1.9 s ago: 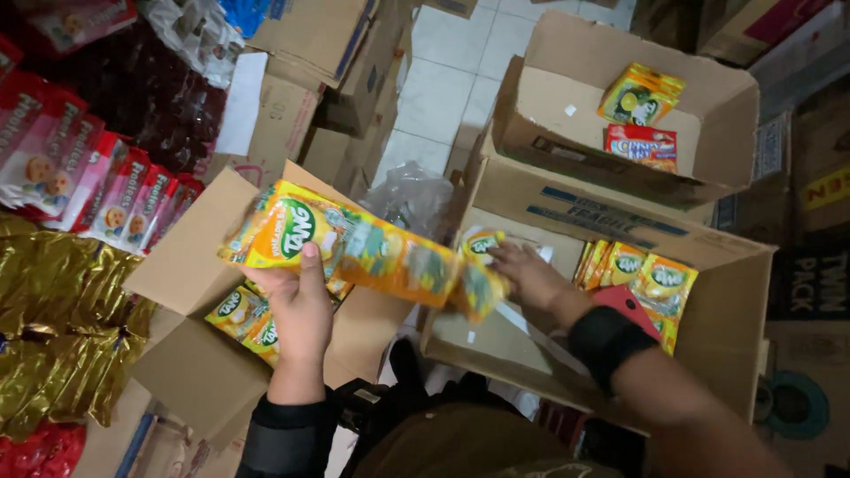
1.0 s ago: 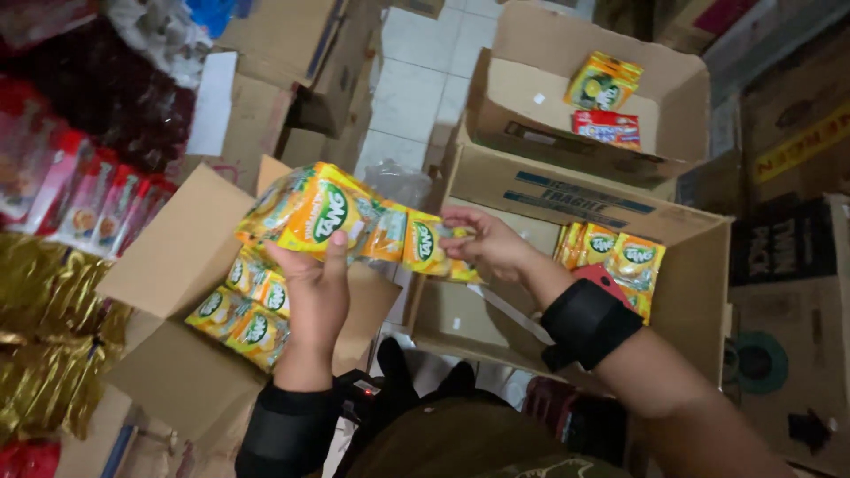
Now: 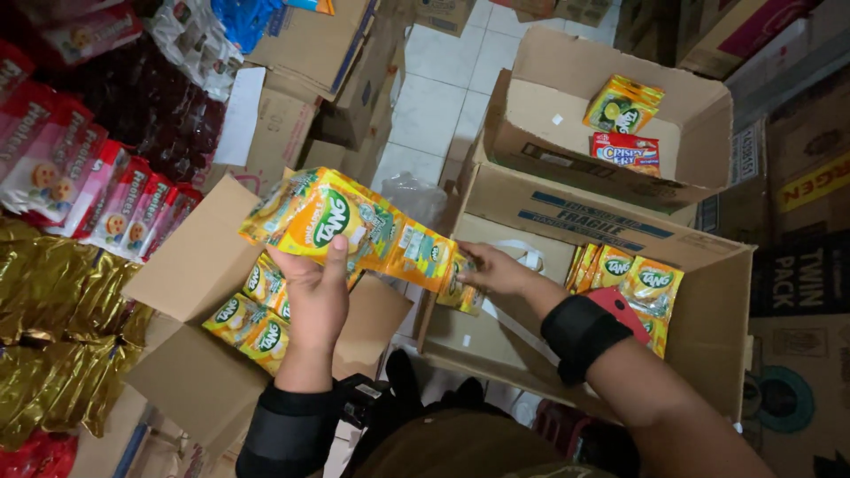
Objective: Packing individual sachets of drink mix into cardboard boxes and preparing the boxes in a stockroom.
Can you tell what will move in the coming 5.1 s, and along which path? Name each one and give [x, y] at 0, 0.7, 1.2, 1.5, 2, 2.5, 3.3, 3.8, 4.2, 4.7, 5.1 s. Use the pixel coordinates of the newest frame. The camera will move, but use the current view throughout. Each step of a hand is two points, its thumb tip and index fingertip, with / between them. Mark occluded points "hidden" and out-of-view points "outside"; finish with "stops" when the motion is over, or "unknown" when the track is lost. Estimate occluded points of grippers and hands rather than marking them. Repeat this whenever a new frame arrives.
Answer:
strip of yellow Tang sachets: [359, 232] [447, 263] [456, 333] [449, 341] [456, 340] [459, 269] [520, 327] [476, 314] [505, 340] [442, 286] [280, 275]
left hand: [339, 238]/[290, 211] [446, 309]/[457, 282] [450, 339]/[464, 337] [443, 365]/[459, 327] [454, 335]/[470, 283] [443, 259]/[438, 226] [480, 336]/[519, 289] [456, 272]/[440, 237] [481, 333]/[526, 344] [446, 325]/[413, 249] [281, 275]/[262, 252]
right hand: [458, 275]/[453, 244] [477, 245]/[460, 243] [508, 232]/[482, 232] [524, 220]/[490, 219] [502, 288]/[490, 250] [474, 308]/[471, 265] [496, 317]/[481, 287] [490, 308]/[468, 296] [503, 305]/[485, 278] [475, 247]/[447, 238] [303, 318]/[319, 260]

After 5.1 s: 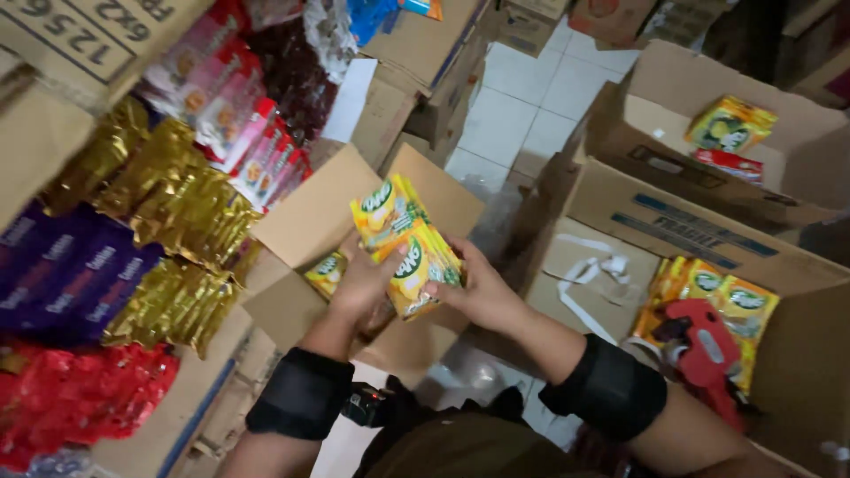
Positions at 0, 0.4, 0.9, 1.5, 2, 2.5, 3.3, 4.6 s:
strip of yellow Tang sachets: [405, 247] [405, 257] [406, 278] [402, 245] stops
red price label gun: [700, 352] [700, 352] [700, 352] [700, 352] [668, 357] [645, 361] [783, 363] [793, 399]
strip of yellow Tang sachets: [681, 289] [681, 289] [681, 289] [681, 289] [681, 289] [681, 289] [648, 310] [631, 315]
left hand: [402, 248]/[382, 226] [410, 250]/[397, 248] [388, 298]/[393, 296] [384, 295]/[384, 288] [633, 328]/[651, 320] [658, 277]/[656, 272] [653, 299]/[641, 282] [639, 295]/[641, 279]
right hand: [426, 288]/[439, 240] [416, 255]/[436, 233] [416, 300]/[420, 258] [492, 290]/[504, 255] [664, 408]/[675, 391] [657, 408]/[677, 375] [754, 425]/[776, 402] [746, 445]/[760, 424]

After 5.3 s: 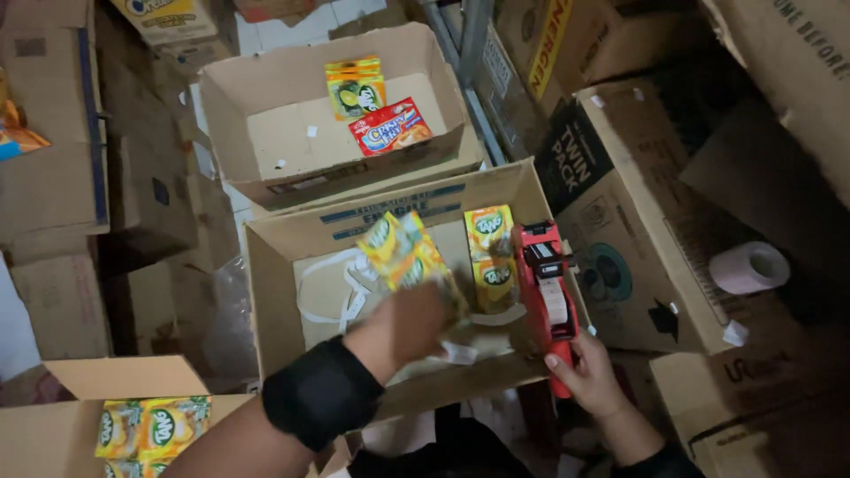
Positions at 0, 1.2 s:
strip of yellow Tang sachets: [412, 266] [420, 299]
left hand: [446, 351]/[441, 320] [404, 281]/[402, 239]
right hand: [549, 355]/[547, 333] [539, 353]/[536, 319]

